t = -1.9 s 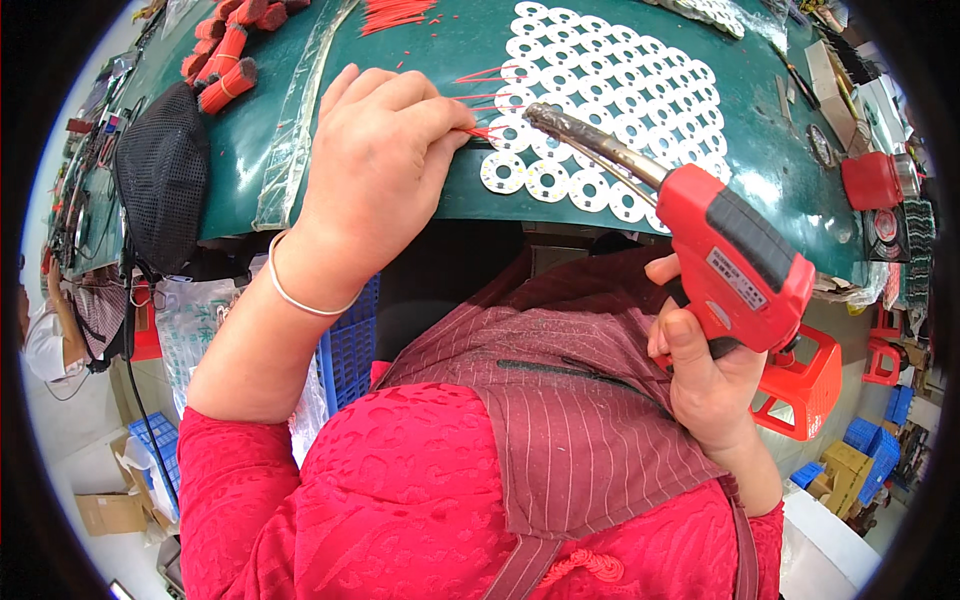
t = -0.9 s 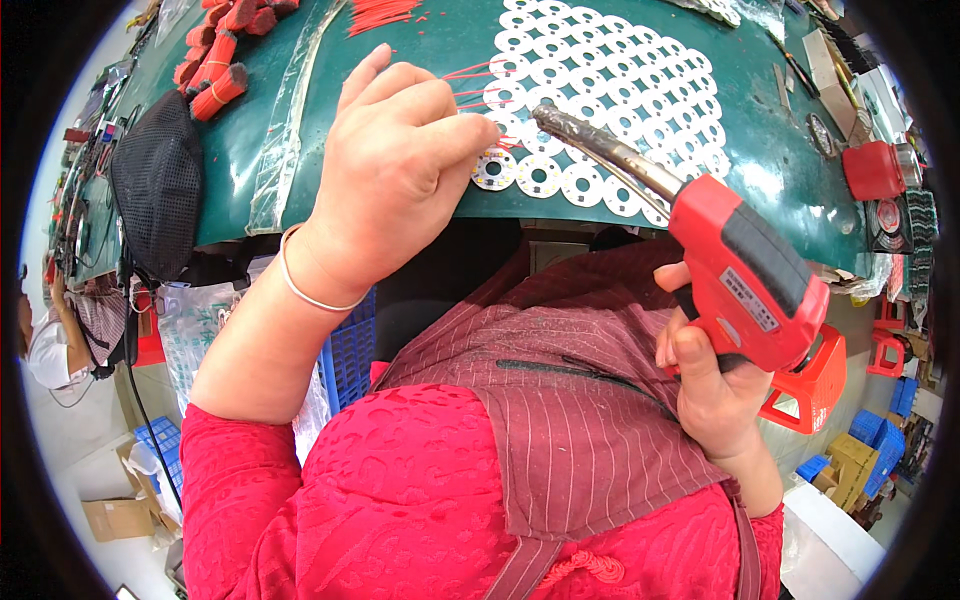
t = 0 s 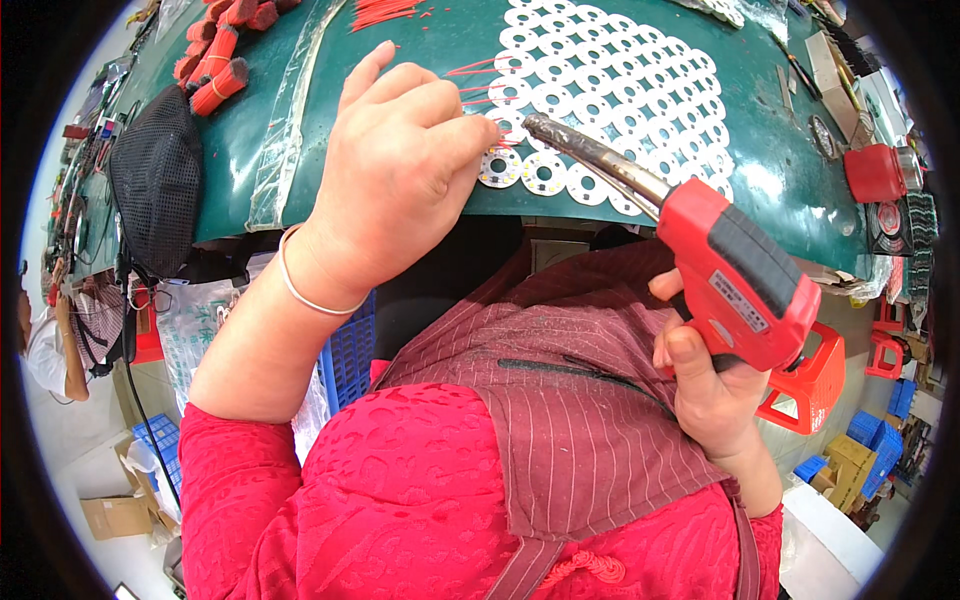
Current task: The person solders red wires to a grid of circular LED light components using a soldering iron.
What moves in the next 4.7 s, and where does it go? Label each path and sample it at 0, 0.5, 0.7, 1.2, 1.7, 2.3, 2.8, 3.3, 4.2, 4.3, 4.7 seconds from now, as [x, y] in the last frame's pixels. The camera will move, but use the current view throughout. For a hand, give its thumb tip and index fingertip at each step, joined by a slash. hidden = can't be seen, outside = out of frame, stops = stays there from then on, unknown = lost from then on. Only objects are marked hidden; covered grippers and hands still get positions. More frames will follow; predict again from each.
red soldering gun: [713, 252] [702, 249] [701, 247] [713, 246] [722, 260] [704, 267] [696, 267] [707, 266] [725, 272] [725, 281] [727, 291]
small bunch of red wires: [499, 144] [501, 146] [502, 147] [497, 147] [475, 160] [487, 168] [490, 168] [490, 170] [503, 192] [503, 188] [503, 184]
left hand: [476, 143]/[490, 137] [470, 147]/[490, 137] [467, 147]/[489, 139] [459, 146]/[482, 140] [425, 164]/[450, 157] [458, 166]/[477, 165] [468, 169]/[472, 170] [466, 171]/[474, 172] [461, 183]/[475, 184] [475, 184]/[484, 184] [477, 181]/[485, 182]
right hand: [668, 338]/[696, 255] [659, 337]/[683, 263] [661, 335]/[683, 261] [672, 334]/[697, 250] [683, 347]/[701, 260] [658, 361]/[672, 302] [655, 359]/[676, 276] [662, 357]/[684, 277] [686, 362]/[702, 272] [687, 369]/[704, 278] [678, 380]/[701, 296]

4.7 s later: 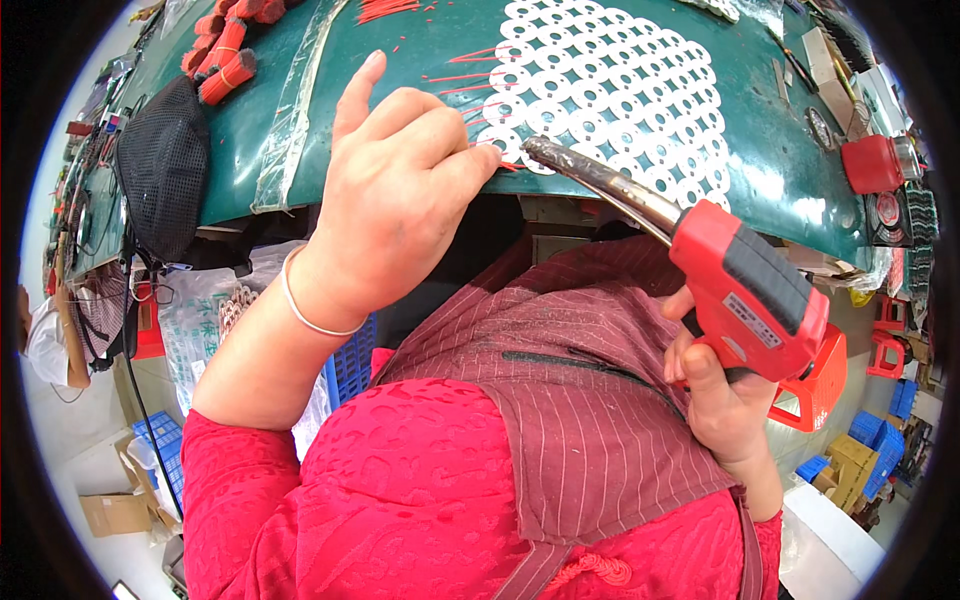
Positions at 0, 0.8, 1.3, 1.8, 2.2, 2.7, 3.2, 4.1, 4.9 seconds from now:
red soldering gun: [726, 267] [705, 257] [738, 250] [755, 258] [760, 268] [754, 269] [779, 194] [728, 142] [713, 145]
small bunch of red wires: [502, 163] [501, 166] [501, 165] [497, 157] [529, 159] [528, 147] [531, 42] hidden hidden
left hand: [478, 162]/[486, 161] [479, 162]/[484, 162] [478, 163]/[484, 160] [470, 158]/[475, 152] [492, 161]/[510, 158] [493, 142]/[515, 137] [519, 36]/[534, 34] [514, 57]/[526, 55] [526, 56]/[539, 53]
right hand: [680, 356]/[701, 274] [667, 346]/[684, 272] [708, 333]/[707, 263] [728, 336]/[720, 269] [720, 340]/[732, 268] [722, 345]/[721, 277] [754, 264]/[746, 206] [703, 211]/[703, 217] [687, 212]/[688, 209]

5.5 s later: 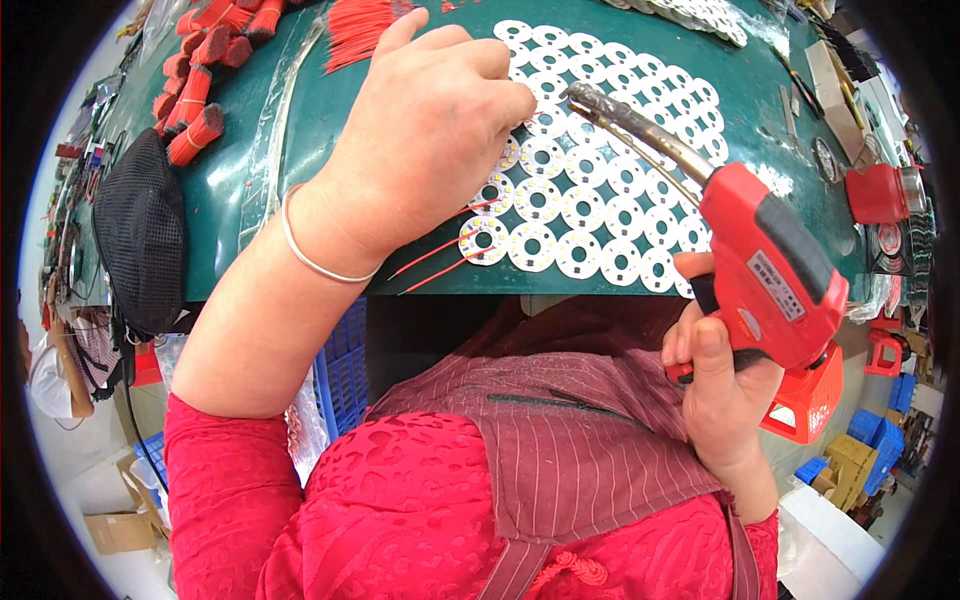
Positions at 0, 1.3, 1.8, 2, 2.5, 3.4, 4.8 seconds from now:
red soldering gun: [747, 238] [751, 265] [740, 262] [737, 260] [728, 256] [740, 269] [721, 284]
small bunch of red wires: hidden hidden hidden hidden hidden [541, 124] [527, 151]
left hand: [515, 119]/[532, 114] [521, 124]/[547, 127] [509, 123]/[536, 124] [510, 123]/[537, 124] [518, 126]/[549, 130] [533, 123]/[549, 116] [504, 142]/[515, 141]
right hand: [707, 321]/[713, 254] [711, 339]/[704, 337] [702, 343]/[715, 273] [699, 338]/[706, 280] [694, 328]/[695, 294] [700, 345]/[709, 284] [678, 365]/[678, 349]

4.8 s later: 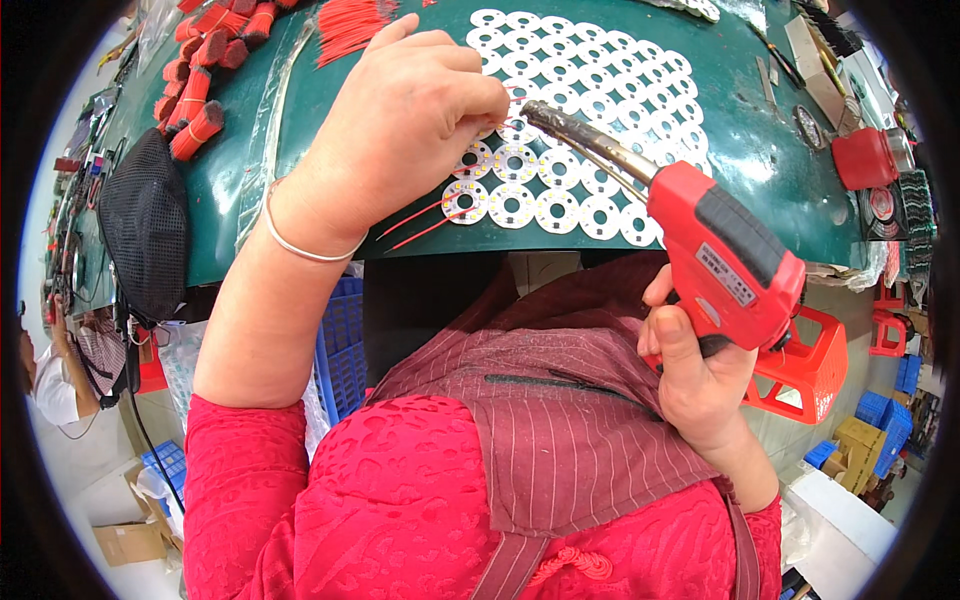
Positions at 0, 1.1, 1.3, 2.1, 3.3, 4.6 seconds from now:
red soldering gun: [701, 231] [713, 230] [717, 239] [714, 255] [732, 249] [774, 276]
left hand: [481, 115]/[490, 112] [493, 117]/[504, 111] [497, 117]/[504, 111] [501, 130]/[514, 127] [493, 136]/[503, 130] [344, 34]/[346, 35]
right hand: [665, 314]/[665, 301] [676, 313]/[684, 245] [681, 315]/[687, 252] [668, 336]/[690, 274] [694, 325]/[698, 266] [735, 343]/[743, 271]

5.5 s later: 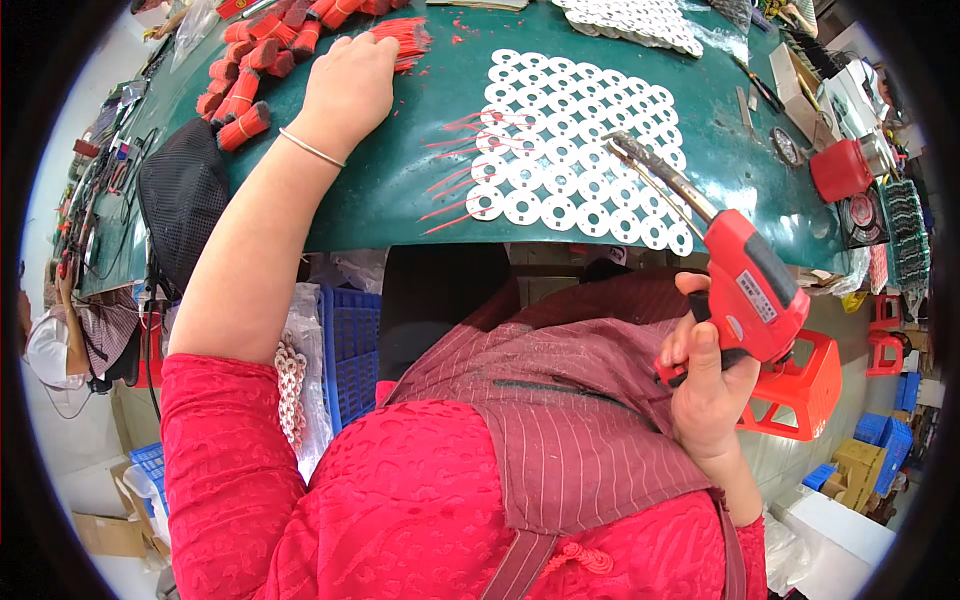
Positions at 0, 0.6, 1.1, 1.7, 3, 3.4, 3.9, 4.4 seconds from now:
red soldering gun: [739, 265] [742, 266] [726, 265] [684, 261] [692, 260] [703, 273] [704, 276] [694, 276]
small bunch of red wires: [399, 49] [418, 52] [519, 172] [515, 185] [514, 181] [524, 187] stops
left hand: [380, 64]/[384, 57] [402, 60]/[410, 51] [488, 177]/[508, 169] [486, 185]/[507, 178] [479, 180]/[502, 173] [493, 186]/[516, 179] stops
right hand: [710, 324]/[710, 271] [712, 324]/[708, 275] [695, 329]/[698, 273] [655, 334]/[670, 274] [662, 325]/[671, 272] [666, 341]/[677, 283] stops

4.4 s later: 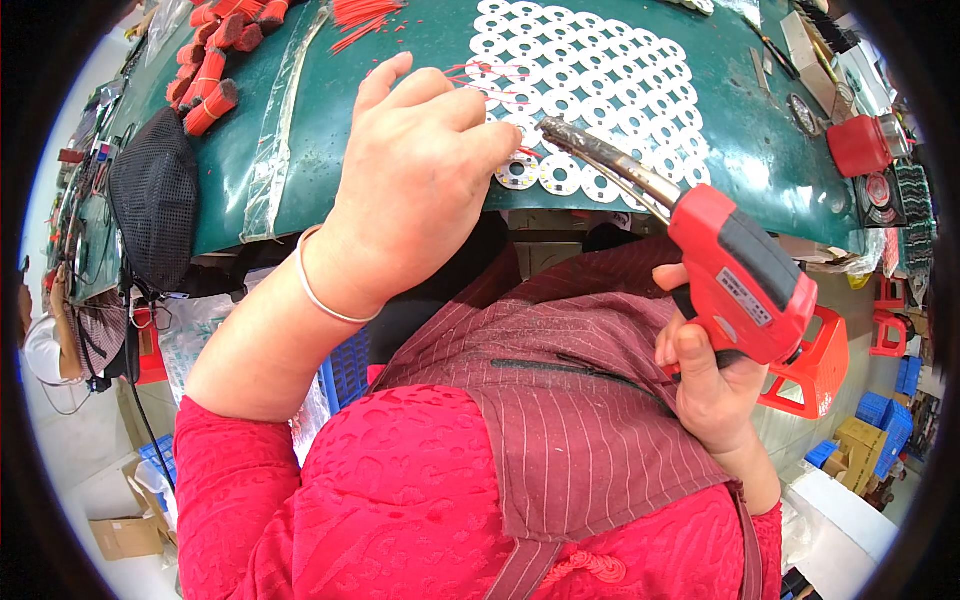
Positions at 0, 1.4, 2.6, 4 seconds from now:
red soldering gun: [718, 252] [714, 250] [725, 254] [705, 275]
small bunch of red wires: [523, 150] [523, 157] [525, 151] [510, 176]
left hand: [488, 146]/[505, 145] [483, 154]/[504, 151] [490, 148]/[501, 141] [475, 174]/[487, 175]
right hand: [688, 332]/[696, 262] [677, 327]/[695, 255] [690, 332]/[700, 263] [672, 356]/[688, 276]

